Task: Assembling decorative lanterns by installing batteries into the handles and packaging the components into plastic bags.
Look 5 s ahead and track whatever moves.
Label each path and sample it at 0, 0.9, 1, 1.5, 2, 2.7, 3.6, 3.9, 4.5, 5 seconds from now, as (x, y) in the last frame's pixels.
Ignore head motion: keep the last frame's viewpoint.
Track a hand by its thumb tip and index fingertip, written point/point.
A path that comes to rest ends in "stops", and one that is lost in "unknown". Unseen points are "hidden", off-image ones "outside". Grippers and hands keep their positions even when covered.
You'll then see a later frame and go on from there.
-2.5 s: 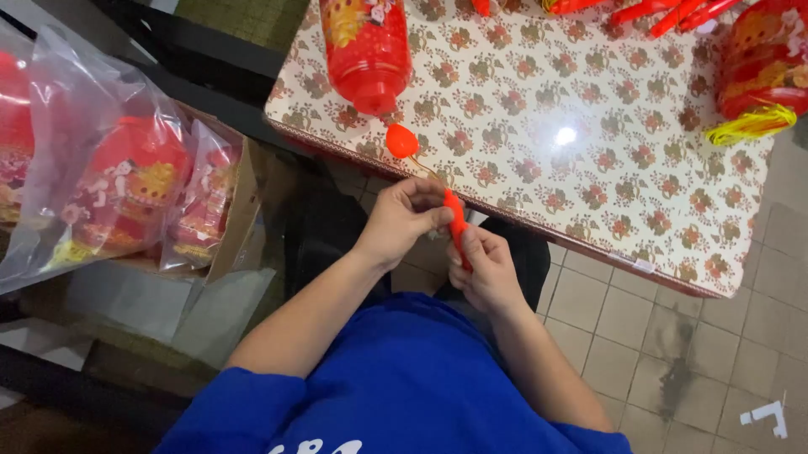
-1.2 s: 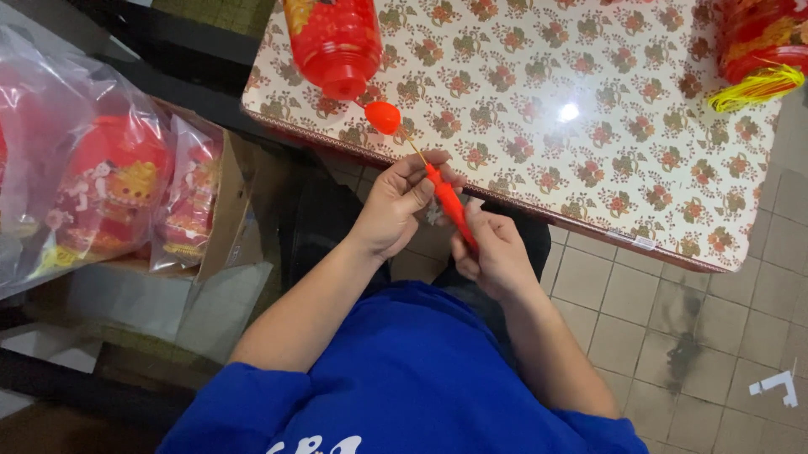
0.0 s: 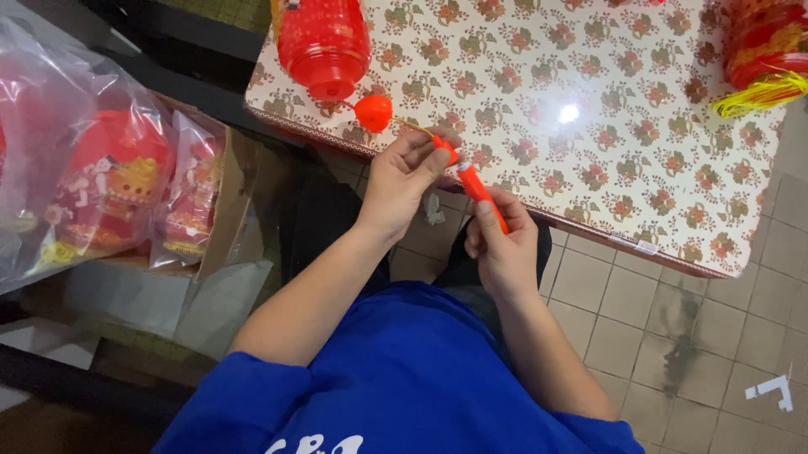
red tube handle: (484, 199) (487, 192) (483, 190) (476, 197) (487, 201) (549, 129) (567, 135) (567, 135) (567, 135) (553, 143)
blue and white battery: (463, 165) (468, 160) (465, 159) (447, 167) (438, 167) (423, 166) hidden hidden (475, 69) (468, 69)
blue and white battery: hidden hidden hidden hidden (427, 218) (460, 166) (506, 78) (500, 74) (498, 79) (492, 79)
left hand: (452, 149)/(448, 132) (429, 164)/(434, 150) (426, 161)/(433, 149) (411, 152)/(430, 150) (429, 201)/(450, 196) (454, 172)/(459, 158) (479, 44)/(484, 25) (456, 71)/(469, 67) (445, 60)/(471, 21) (454, 173)/(445, 157)
right hand: (482, 201)/(479, 191) (487, 196)/(486, 188) (485, 196)/(484, 187) (473, 201)/(471, 191) (472, 207)/(481, 187) (546, 137)/(567, 128) (492, 80)/(491, 82) (493, 86)/(494, 97) (479, 91)/(504, 58) (549, 151)/(560, 144)

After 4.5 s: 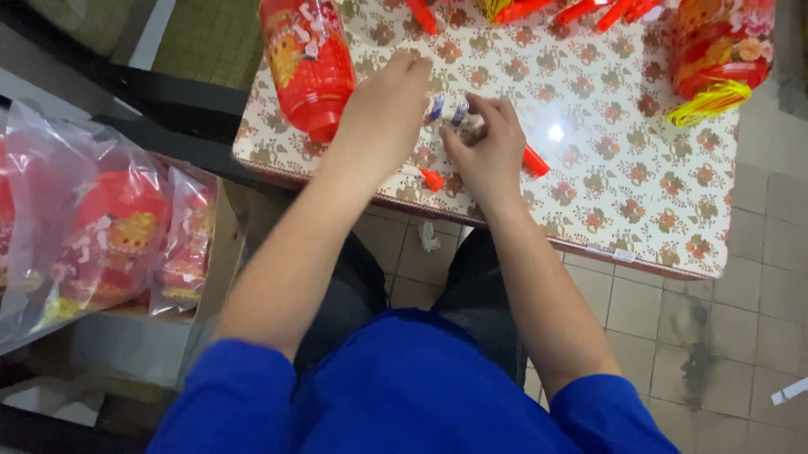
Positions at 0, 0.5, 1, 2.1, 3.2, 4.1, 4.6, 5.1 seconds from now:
red tube handle: (530, 158) (517, 166) (427, 240) (422, 247) (422, 251) (419, 256) (415, 251) (414, 260)
small red handle cap with wire: (432, 179) (413, 191) (394, 204) (395, 210) (393, 214) (394, 217) stops
left hand: (407, 102)/(426, 67) (428, 201)/(419, 186) (386, 205)/(381, 195) (394, 223)/(404, 193) (398, 217)/(406, 203) (397, 221)/(409, 210) stops
right hand: (444, 125)/(463, 95) (514, 174)/(525, 166) (425, 255)/(432, 238) (420, 262)/(426, 242) (418, 266)/(427, 250) (435, 249)/(411, 250) (427, 258)/(413, 270) (426, 256)/(403, 281)

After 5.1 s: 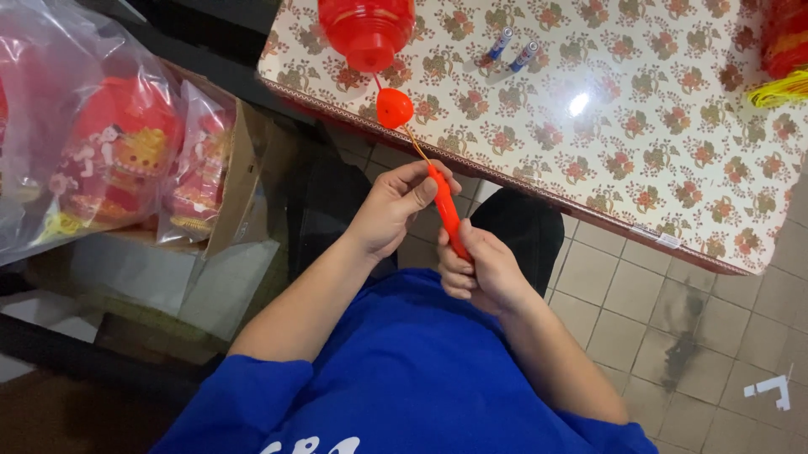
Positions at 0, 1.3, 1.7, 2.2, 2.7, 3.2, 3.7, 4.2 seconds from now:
red tube handle: (452, 221) (478, 208) (531, 138) (532, 135) (512, 129) (517, 132) (519, 133) (533, 139)
small red handle cap with wire: (434, 175) (444, 173) (497, 122) (494, 117) stops
clear plastic bag: (221, 290) (221, 290) (221, 290) (221, 290) (175, 278) (136, 270) (48, 306) (147, 192)
left hand: (439, 180)/(451, 171) (451, 182)/(448, 163) (404, 240)/(405, 233) (236, 272)/(200, 259) (239, 288)/(231, 273) (173, 305)/(191, 302) (73, 319)/(94, 325) outside
right hand: (464, 218)/(435, 242) (469, 214)/(474, 191) (527, 153)/(536, 130) (518, 141)/(515, 116) (477, 138)/(480, 110) (485, 140)/(489, 114) (497, 139)/(494, 116) (421, 222)/(430, 162)

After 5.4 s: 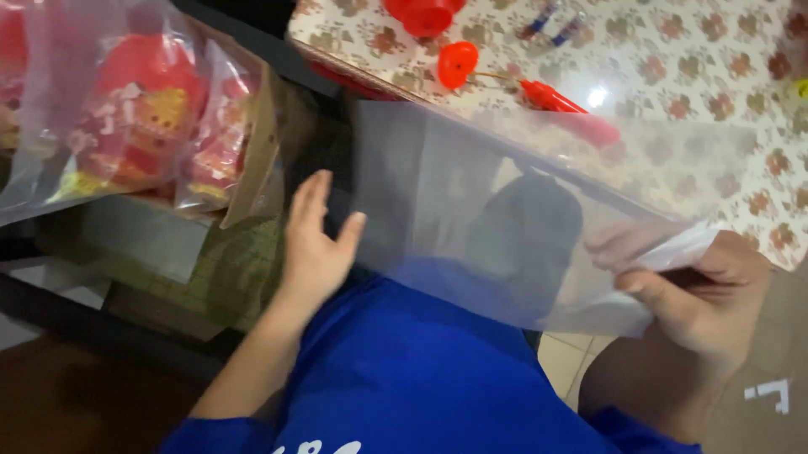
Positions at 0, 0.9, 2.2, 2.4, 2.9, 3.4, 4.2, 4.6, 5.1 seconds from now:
red decorated lantern: (424, 13) (424, 13) (424, 13) (424, 13) (424, 13) (424, 13) (459, 34) (507, 130) (523, 162)
red tube handle: (576, 115) (576, 115) (576, 115) (576, 115) (576, 115) (576, 115) (576, 115) (667, 114) (692, 107)
clear plastic bag: (530, 214) (318, 325) (383, 196) (366, 215) (365, 192) (349, 182) (346, 166) (351, 171) (372, 178)
left hand: (356, 217)/(328, 173) (181, 394)/(195, 408) (459, 232)/(442, 228) (415, 255)/(412, 190) (342, 192)/(353, 173) (285, 164)/(294, 141) (288, 140)/(298, 122) (314, 131)/(325, 108) (345, 127)/(351, 101)
right hand: (620, 279)/(619, 272) (354, 266)/(391, 273) (401, 204)/(387, 206) (388, 210)/(368, 212) (422, 205)/(390, 196) (410, 58)/outside (464, 124)/(515, 12) (554, 192)/(574, 97) (583, 216)/(578, 124)

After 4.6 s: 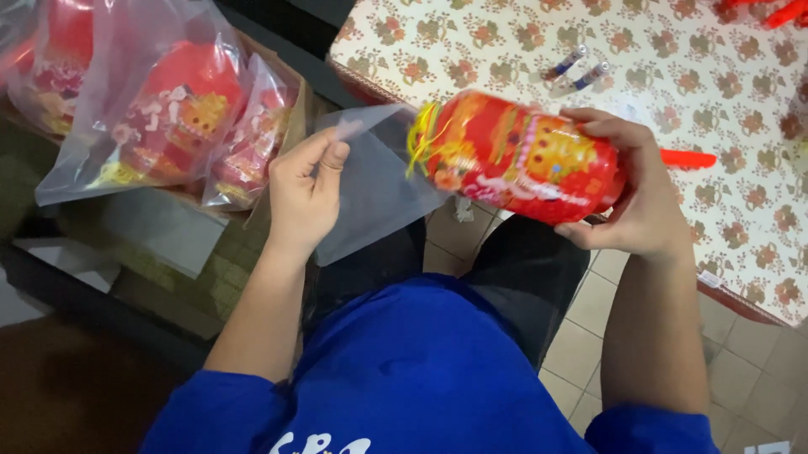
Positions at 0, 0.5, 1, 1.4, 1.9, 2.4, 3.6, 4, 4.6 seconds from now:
red decorated lantern: (524, 159) (539, 192) (493, 180) (495, 167) (499, 155) (480, 147) (436, 217) (438, 253) (435, 227)
red tube handle: (678, 160) (703, 156) (684, 164) (684, 164) (651, 175) (567, 184) hidden hidden hidden
small red handle cap with wire: (552, 127) (552, 127) (552, 127) (552, 127) (665, 125) (554, 179) hidden hidden hidden
clear plastic bag: (372, 183) (392, 192) (415, 194) (416, 180) (435, 195) (440, 213) (477, 179) (495, 204) (478, 193)
left hand: (343, 143)/(355, 123) (373, 142)/(381, 118) (454, 246)/(461, 142) (463, 212)/(464, 129) (469, 207)/(455, 115) (467, 212)/(412, 116) (414, 291)/(296, 169) (401, 235)/(405, 201) (400, 210)/(405, 201)
right hand: (565, 222)/(590, 135) (591, 248)/(592, 161) (530, 228)/(522, 141) (634, 179)/(647, 113) (641, 159)/(645, 157) (530, 193)/(530, 183) (604, 221)/(690, 175) (614, 211)/(686, 146) (587, 202)/(649, 129)

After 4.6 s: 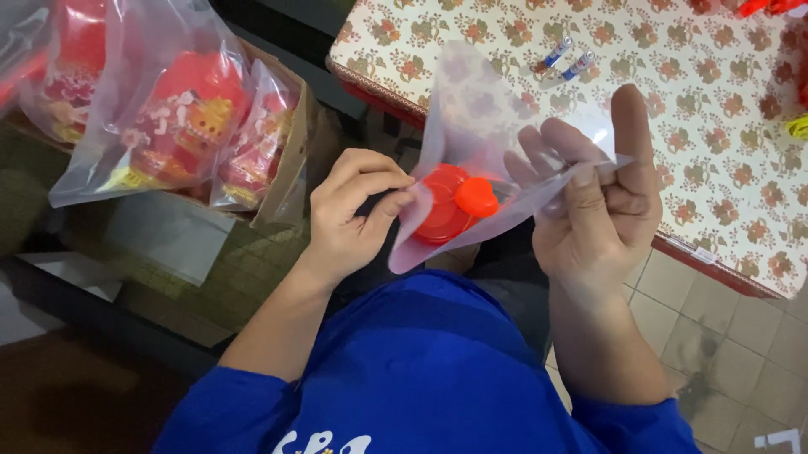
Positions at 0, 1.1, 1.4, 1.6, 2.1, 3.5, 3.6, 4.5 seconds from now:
red decorated lantern: (441, 206) (368, 208) (374, 214) (378, 213) (378, 212) (385, 229) stops
clear plastic bag: (480, 170) (372, 195) (387, 180) (402, 181) (387, 190) (383, 199) (385, 209) (381, 202)
left hand: (407, 189)/(411, 182) (238, 193)/(248, 183) (309, 219)/(294, 172) (341, 214)/(333, 184) (290, 174)/(305, 188) (359, 247)/(344, 213) (356, 246)/(342, 210) (319, 181)/(309, 150)
right hand: (582, 173)/(634, 102) (451, 184)/(440, 178) (462, 185)/(445, 203) (438, 209)/(435, 154) (473, 180)/(434, 198) (419, 272)/(411, 228) (432, 246)/(420, 219) (453, 204)/(446, 218)

